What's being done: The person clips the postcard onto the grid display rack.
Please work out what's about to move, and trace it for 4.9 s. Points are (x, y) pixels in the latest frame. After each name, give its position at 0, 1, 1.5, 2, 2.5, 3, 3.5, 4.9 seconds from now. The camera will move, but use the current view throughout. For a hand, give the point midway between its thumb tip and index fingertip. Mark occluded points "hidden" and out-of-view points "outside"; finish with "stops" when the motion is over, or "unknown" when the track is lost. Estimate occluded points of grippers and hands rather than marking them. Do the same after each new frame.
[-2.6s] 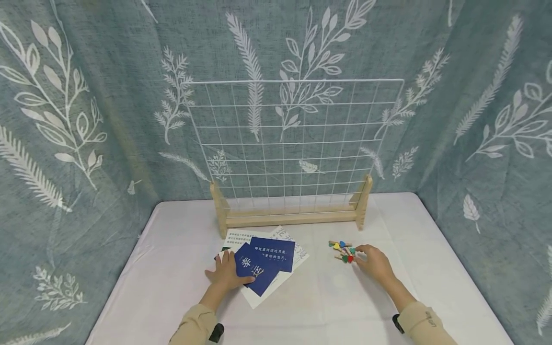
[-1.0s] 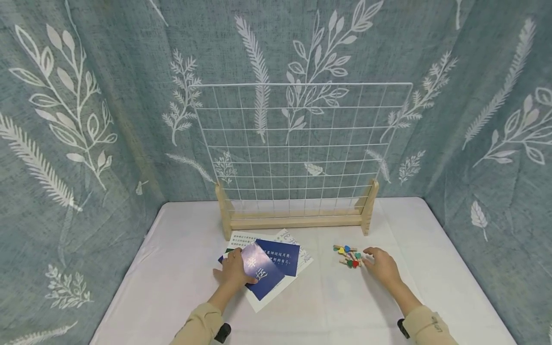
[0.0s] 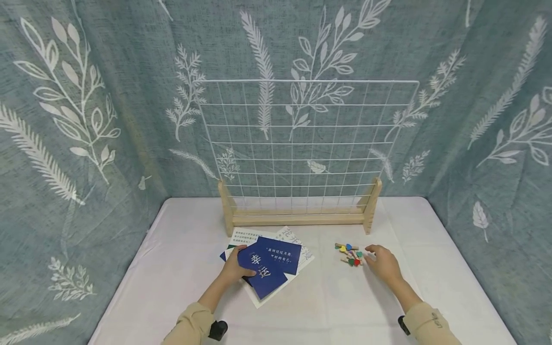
navy postcard with two large characters: (261, 269) (267, 264) (269, 262) (269, 257) (267, 255) (264, 252) (262, 245) (246, 218)
wooden clip with green decoration: (359, 254) (359, 254) (360, 255) (362, 256) (363, 254) (366, 245) (356, 236) (329, 226)
left hand: (240, 256) (249, 257) (251, 256) (252, 253) (248, 251) (245, 247) (242, 239) (228, 212)
right hand: (352, 251) (350, 253) (345, 250) (349, 251) (351, 249) (354, 240) (343, 233) (318, 221)

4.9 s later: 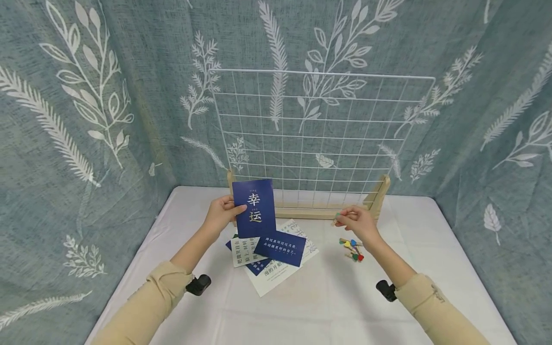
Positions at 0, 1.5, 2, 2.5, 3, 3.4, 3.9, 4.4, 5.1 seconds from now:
navy postcard with two large characters: (254, 209) (249, 174) (242, 160) (238, 147) (239, 137) (239, 129) (238, 119) (238, 110) (240, 104)
wooden clip with green decoration: (337, 219) (303, 183) (294, 169) (286, 146) (279, 131) (277, 115) (272, 100) (270, 84) (268, 78)
left hand: (236, 202) (230, 169) (223, 157) (219, 144) (220, 135) (220, 127) (219, 117) (220, 108) (221, 102)
right hand: (326, 215) (294, 179) (286, 169) (279, 147) (272, 132) (270, 116) (264, 102) (263, 89) (261, 80)

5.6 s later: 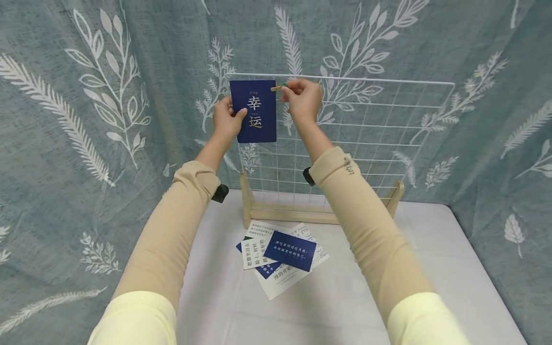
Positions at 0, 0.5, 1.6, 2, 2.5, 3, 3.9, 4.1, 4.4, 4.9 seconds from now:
left hand: (235, 107) (237, 107) (235, 108) (228, 109) (227, 113) (229, 121) (246, 140) (249, 145) (257, 163) (268, 182)
right hand: (274, 89) (271, 91) (276, 96) (275, 99) (280, 107) (289, 119) (305, 141) (309, 147) (313, 156) (308, 172)

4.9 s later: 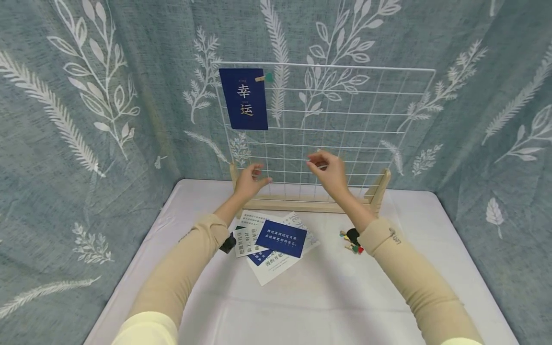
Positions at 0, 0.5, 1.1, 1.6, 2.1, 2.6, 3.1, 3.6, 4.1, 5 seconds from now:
left hand: (257, 172) (261, 187) (262, 201) (261, 212) (257, 220) (257, 223) (258, 229) (257, 236) stops
right hand: (296, 161) (298, 180) (309, 197) (319, 209) (333, 216) (339, 223) (344, 231) (345, 230) (344, 232) (348, 231)

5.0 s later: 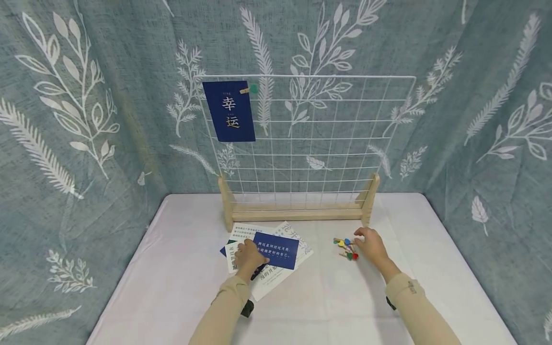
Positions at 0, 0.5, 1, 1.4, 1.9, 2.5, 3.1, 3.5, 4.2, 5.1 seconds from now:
navy postcard with two lines of small text: (276, 250) (276, 250) (278, 250) (283, 254) (279, 246) (280, 238) stops
wooden clip with blue decoration: (348, 241) (348, 241) (348, 241) (348, 241) (348, 242) (348, 243) (350, 245) (351, 242) (352, 236) (359, 235)
left hand: (249, 251) (250, 249) (254, 243) (256, 247) (252, 240) (254, 234) stops

